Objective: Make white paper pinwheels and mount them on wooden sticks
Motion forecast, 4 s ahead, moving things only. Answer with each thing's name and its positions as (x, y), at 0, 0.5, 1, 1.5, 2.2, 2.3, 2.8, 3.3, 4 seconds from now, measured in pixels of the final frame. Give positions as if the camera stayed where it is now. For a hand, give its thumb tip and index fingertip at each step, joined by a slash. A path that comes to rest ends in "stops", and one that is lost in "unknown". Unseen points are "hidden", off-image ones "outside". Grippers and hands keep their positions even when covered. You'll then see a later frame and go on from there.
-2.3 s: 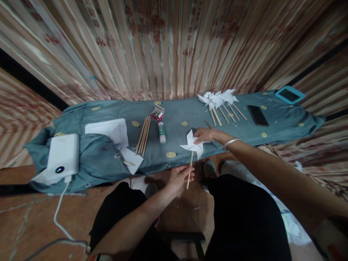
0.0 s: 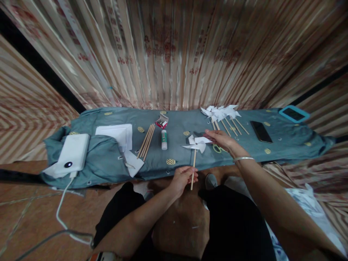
white paper pinwheel on a wooden stick: (196, 147) (198, 132) (205, 131) (201, 127) (205, 129) (205, 129) (210, 131) (209, 130) (207, 130)
left hand: (199, 167)/(198, 171) (200, 152)/(199, 155) (204, 151)/(203, 155) (201, 148)/(201, 150) (202, 150)/(202, 152) (202, 150)/(202, 152) (206, 152)/(205, 155) (205, 151)/(204, 154) (203, 151)/(202, 154)
right hand: (204, 129)/(205, 137) (215, 133)/(212, 135) (219, 131)/(218, 132) (209, 136)/(208, 140) (212, 139)/(209, 145) (225, 135)/(220, 140) (225, 136)/(224, 136) (219, 136)/(217, 139) (219, 138)/(214, 144)

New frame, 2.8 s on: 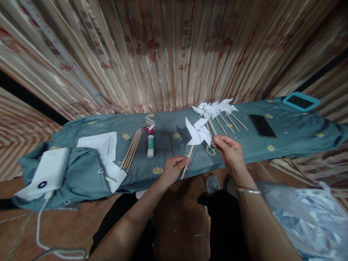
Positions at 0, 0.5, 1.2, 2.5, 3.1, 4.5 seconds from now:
right hand: (213, 138)/(214, 138) (206, 140)/(206, 142) (205, 142)/(202, 148) (201, 143)/(202, 143) (213, 139)/(212, 145) (204, 141)/(205, 142)

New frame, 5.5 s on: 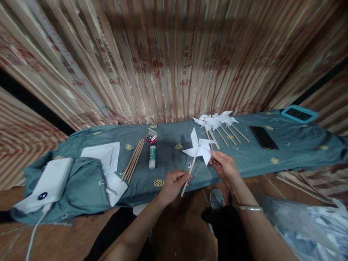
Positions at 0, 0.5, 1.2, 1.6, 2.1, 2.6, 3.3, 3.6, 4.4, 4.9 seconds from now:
white paper pinwheel on a wooden stick: (198, 149) (197, 149) (197, 148) (184, 141) (175, 133) (196, 123) (203, 123) (203, 125) stops
left hand: (193, 174)/(193, 180) (192, 174)/(193, 178) (194, 174)/(195, 178) (189, 165)/(190, 166) (186, 156)/(188, 156) (187, 158)/(185, 155) (187, 161)/(187, 159) (187, 161)/(188, 159) (187, 168)/(186, 171) (173, 173)/(175, 173)
right hand: (212, 151)/(211, 153) (206, 155)/(205, 157) (202, 156)/(201, 158) (191, 166)/(193, 170) (184, 167)/(186, 171) (201, 149)/(202, 154) (209, 142)/(211, 145) (209, 143)/(213, 147) (205, 146)/(206, 147) (175, 162)/(176, 157)

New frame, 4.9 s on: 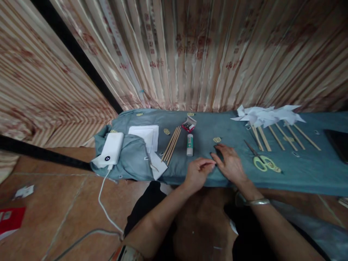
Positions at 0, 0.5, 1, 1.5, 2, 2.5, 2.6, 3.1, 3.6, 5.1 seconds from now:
square sheet of white paper: (144, 136) (144, 136) (144, 136) (144, 136) (144, 136) (145, 137) (144, 137) (206, 150) (217, 161) (212, 157)
left hand: (214, 164)/(216, 165) (218, 211)/(225, 224) (184, 181)/(180, 193) (149, 148)/(151, 139) (146, 144)/(148, 144) (145, 142)/(145, 147) (144, 141)/(145, 143) (212, 170)/(212, 168) (226, 177)/(225, 173) (217, 184)/(220, 171)
right hand: (214, 154)/(214, 148) (211, 155)/(212, 147) (211, 154)/(213, 147) (211, 155)/(212, 147) (211, 155)/(212, 147) (211, 155)/(212, 147) (211, 155)/(212, 147) (223, 160)/(227, 145) (231, 175)/(228, 173) (222, 154)/(222, 155)

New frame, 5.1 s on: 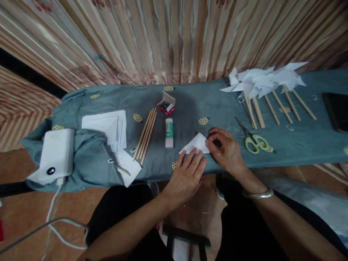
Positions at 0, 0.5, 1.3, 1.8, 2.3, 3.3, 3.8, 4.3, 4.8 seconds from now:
square sheet of white paper: (197, 145) (197, 145) (201, 146) (203, 148) (217, 152) (217, 159) (218, 160) (213, 157) (214, 157)
left hand: (202, 178)/(205, 162) (201, 176)/(206, 162) (191, 175)/(196, 160) (187, 176)/(192, 161) (206, 173)/(223, 161) (208, 168)/(207, 166) (207, 171)/(217, 155) (215, 184)/(218, 163) (216, 184)/(219, 162)
right hand: (208, 140)/(208, 142) (208, 141)/(207, 142) (221, 151)/(221, 140) (217, 153)/(215, 144) (224, 164)/(218, 161) (230, 165)/(223, 164) (226, 158)/(222, 152) (228, 158)/(225, 153) (230, 158)/(227, 153)

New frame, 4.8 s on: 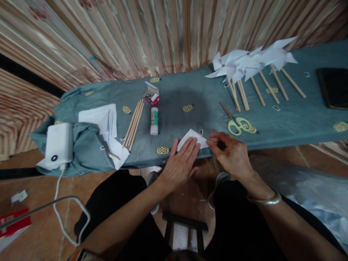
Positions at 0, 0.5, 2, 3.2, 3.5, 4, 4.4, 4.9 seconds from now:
square sheet of white paper: (193, 141) (193, 140) (192, 142) (193, 143) (191, 144) (193, 132) (200, 132) (196, 119)
left hand: (198, 166)/(200, 146) (197, 165)/(199, 145) (175, 168)/(176, 147) (175, 167)/(175, 146) (176, 167)/(175, 147) (170, 132)/(175, 134) (188, 132)/(181, 130) (184, 120)/(178, 120)
right hand: (208, 140)/(208, 137) (206, 142)/(207, 136) (200, 145)/(199, 137) (202, 145)/(200, 139) (202, 144)/(201, 141) (210, 146)/(208, 140) (242, 119)/(236, 115) (230, 125)/(231, 125)

